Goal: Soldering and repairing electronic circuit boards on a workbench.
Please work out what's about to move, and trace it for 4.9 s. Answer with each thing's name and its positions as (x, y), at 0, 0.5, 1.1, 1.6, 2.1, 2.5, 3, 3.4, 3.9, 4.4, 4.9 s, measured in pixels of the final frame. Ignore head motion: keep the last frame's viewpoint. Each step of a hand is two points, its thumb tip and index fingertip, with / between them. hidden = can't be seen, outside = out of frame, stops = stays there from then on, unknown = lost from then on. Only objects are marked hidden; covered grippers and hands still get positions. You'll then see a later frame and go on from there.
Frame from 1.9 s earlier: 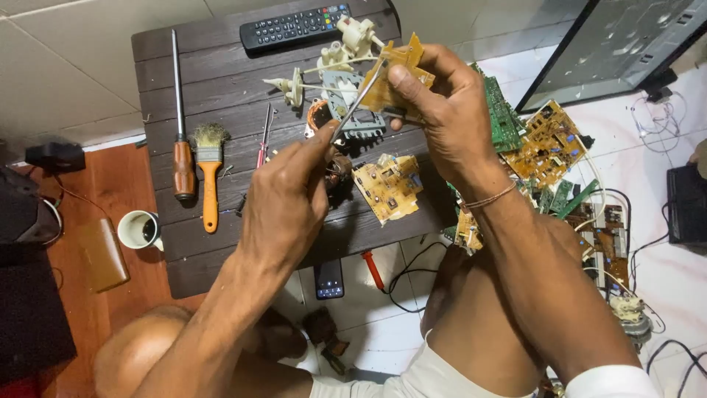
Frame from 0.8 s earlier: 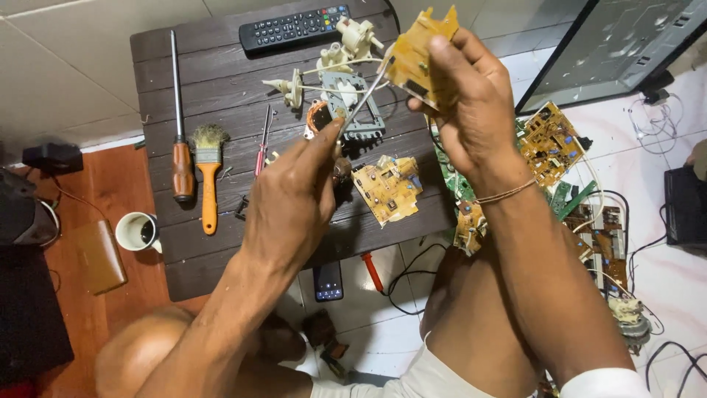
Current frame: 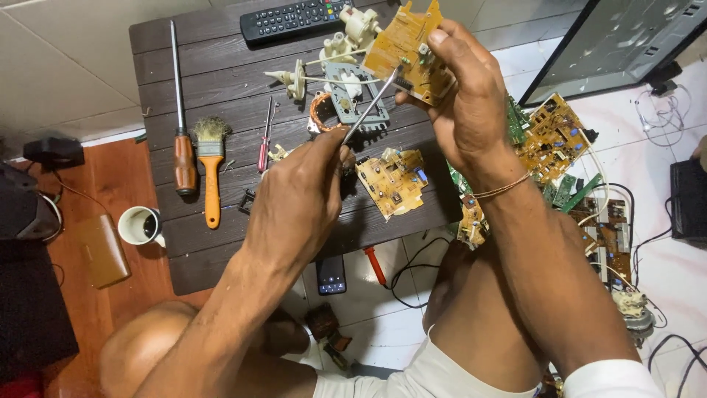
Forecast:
broken yellow circuit board with black chip: (409, 52) (393, 52) (399, 52) (386, 68) (379, 75) (381, 72) (380, 69) (382, 68) (385, 67) (388, 67) (391, 61)
screwdriver with yellow and gray handle: (338, 148) (324, 156) (318, 157) (277, 156) (267, 154) (270, 154) (272, 156) (278, 156) (280, 154) (281, 155) (286, 153)
left hand: (342, 156)/(344, 127) (340, 153)/(342, 127) (336, 155)/(345, 130) (301, 148)/(303, 131) (294, 143)/(298, 132) (295, 145)/(298, 133) (298, 144)/(301, 134) (300, 144)/(308, 138) (303, 141)/(309, 133) stops
right hand: (436, 41)/(413, 27) (421, 42)/(402, 39) (430, 38)/(413, 21) (405, 51)/(391, 56) (396, 57)/(388, 64) (402, 57)/(392, 66) (394, 63)/(381, 58) (401, 56)/(391, 57) (405, 52)/(393, 53) (408, 54)/(398, 53) (418, 48)/(401, 44)

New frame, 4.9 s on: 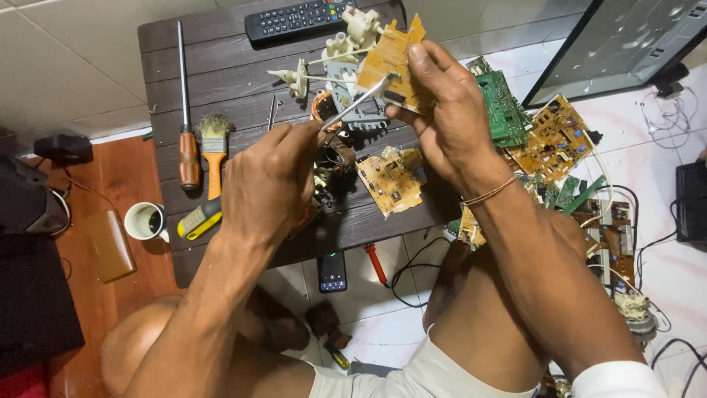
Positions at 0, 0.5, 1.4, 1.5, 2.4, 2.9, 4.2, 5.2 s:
broken yellow circuit board with black chip: (395, 64) (397, 66) (384, 72) (381, 74) (390, 97) (387, 78) (395, 54) (413, 60)
screwdriver with yellow and gray handle: (293, 151) (300, 146) (285, 154) (284, 156) (288, 158) (293, 155) (341, 153) (362, 161)
left hand: (313, 139)/(316, 128) (315, 137)/(321, 122) (312, 135)/(311, 128) (311, 136)/(309, 129) (291, 145)/(317, 127) (317, 138)/(328, 129) (348, 150)/(357, 151) (372, 155)/(382, 172)
right hand: (422, 52)/(406, 48) (424, 52)/(407, 51) (419, 54)/(404, 72) (416, 57)/(396, 71) (412, 74)/(389, 81) (421, 58)/(407, 81) (425, 64)/(413, 10) (446, 37)/(405, 8)

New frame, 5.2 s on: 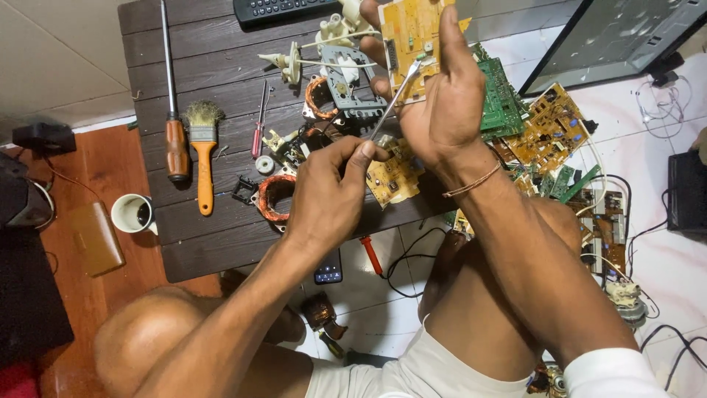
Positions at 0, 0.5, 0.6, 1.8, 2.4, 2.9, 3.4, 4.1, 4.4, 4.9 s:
broken yellow circuit board with black chip: (415, 44) (414, 38) (415, 38) (423, 39) (432, 32) (436, 31) (431, 37) (426, 39) (419, 44) (417, 44)
screwdriver with yellow and gray handle: (360, 153) (361, 147) (362, 147) (361, 146) (368, 144) (351, 148) (339, 155) (342, 154) stops
left hand: (371, 146)/(380, 163) (368, 146)/(379, 151) (368, 146)/(381, 155) (368, 145)/(379, 141) (378, 142)/(388, 149) (363, 146)/(365, 157) (347, 150)/(351, 157) (347, 150)/(351, 165) (350, 150)/(352, 165) (352, 150)/(358, 161)
right hand: (452, 19)/outside (442, 22)/outside (441, 21)/outside (448, 22)/outside (459, 15)/outside (475, 4)/outside (469, 6)/outside (465, 8)/outside (455, 14)/outside (455, 17)/outside

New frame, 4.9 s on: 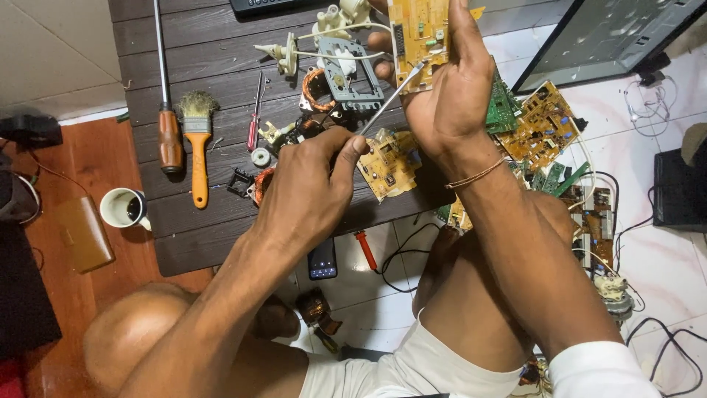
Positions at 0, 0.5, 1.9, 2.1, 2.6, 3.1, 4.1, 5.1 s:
broken yellow circuit board with black chip: (422, 35) (421, 37) (443, 34) (419, 57) (411, 69) (412, 69) (402, 79) (389, 82)
screwdriver with yellow and gray handle: (348, 145) (340, 152) (336, 83) (147, 79) (215, 107) (209, 110) (235, 147) (235, 147)
left hand: (355, 143)/(360, 155) (350, 143)/(356, 145) (293, 91)/(303, 98) (176, 48)/(204, 67) (219, 75)/(225, 86) (222, 81)/(220, 87) (233, 115)/(228, 111) (251, 70)/(249, 61)
right hand: (462, 9)/outside (454, 14)/outside (483, 5)/outside (438, 32)/(405, 20) (436, 38)/(406, 32) (441, 37)/(396, 24) (433, 44)/(386, 31) (429, 41)/(375, 32)

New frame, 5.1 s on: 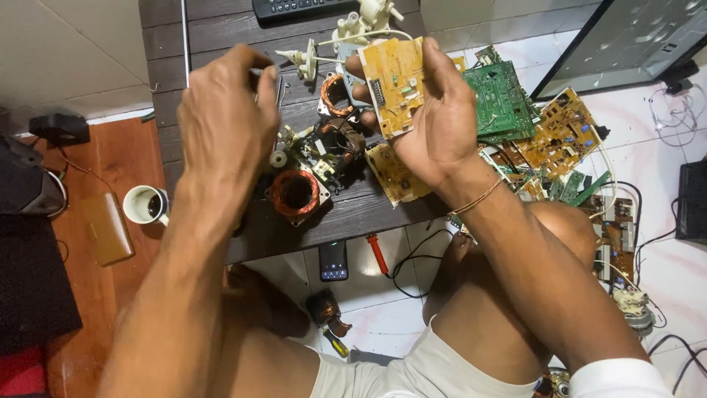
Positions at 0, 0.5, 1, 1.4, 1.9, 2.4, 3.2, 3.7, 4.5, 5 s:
broken yellow circuit board with black chip: (394, 85) (373, 92) (376, 96) (368, 108) (348, 96) (168, 65) (223, 89) (216, 86) (230, 103) (227, 105)
left hand: (263, 74)/(261, 65) (338, 94)/(349, 68) (365, 94)/(363, 59) (360, 94)/(351, 78) (333, 93)/(331, 89) (220, 46)/(219, 52) (219, 83)/(212, 83) (224, 85)/(214, 84) (224, 102)/(211, 103) (289, 79)/(283, 78)
right hand: (433, 45)/(382, 37) (415, 54)/(383, 48) (415, 64)/(402, 45) (416, 65)/(403, 42) (389, 79)/(381, 82) (418, 65)/(409, 56) (409, 95)/(410, 90) (404, 110)/(404, 102) (382, 124)/(380, 114) (389, 129)/(392, 119)

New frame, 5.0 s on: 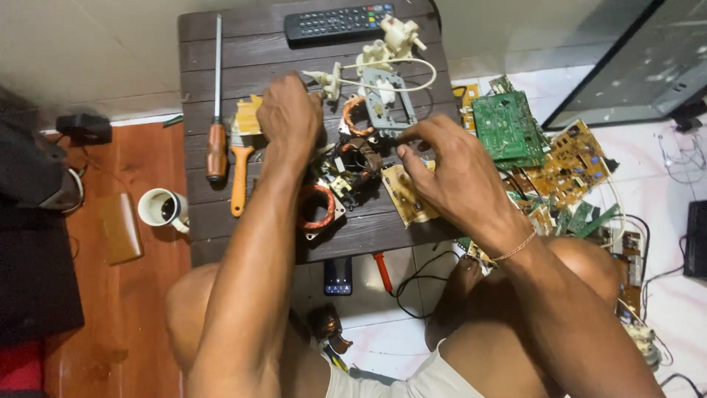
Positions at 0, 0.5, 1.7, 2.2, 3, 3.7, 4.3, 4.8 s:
tiny electronic component: hidden hidden hidden (443, 139) (429, 141) (402, 110) (399, 118) (414, 111)
left hand: (307, 97)/(302, 96) (308, 93)/(309, 97) (424, 96)/(426, 98) (430, 144)/(426, 143) (416, 149)/(413, 148) (379, 116)/(376, 115) (385, 130)/(380, 126) (400, 123)/(392, 121)
right hand: (403, 151)/(406, 142) (422, 162)/(425, 152) (495, 198)/(502, 177) (436, 151)/(459, 121) (430, 155)/(435, 139) (405, 122)/(416, 98) (400, 116)/(407, 112) (424, 105)/(419, 117)

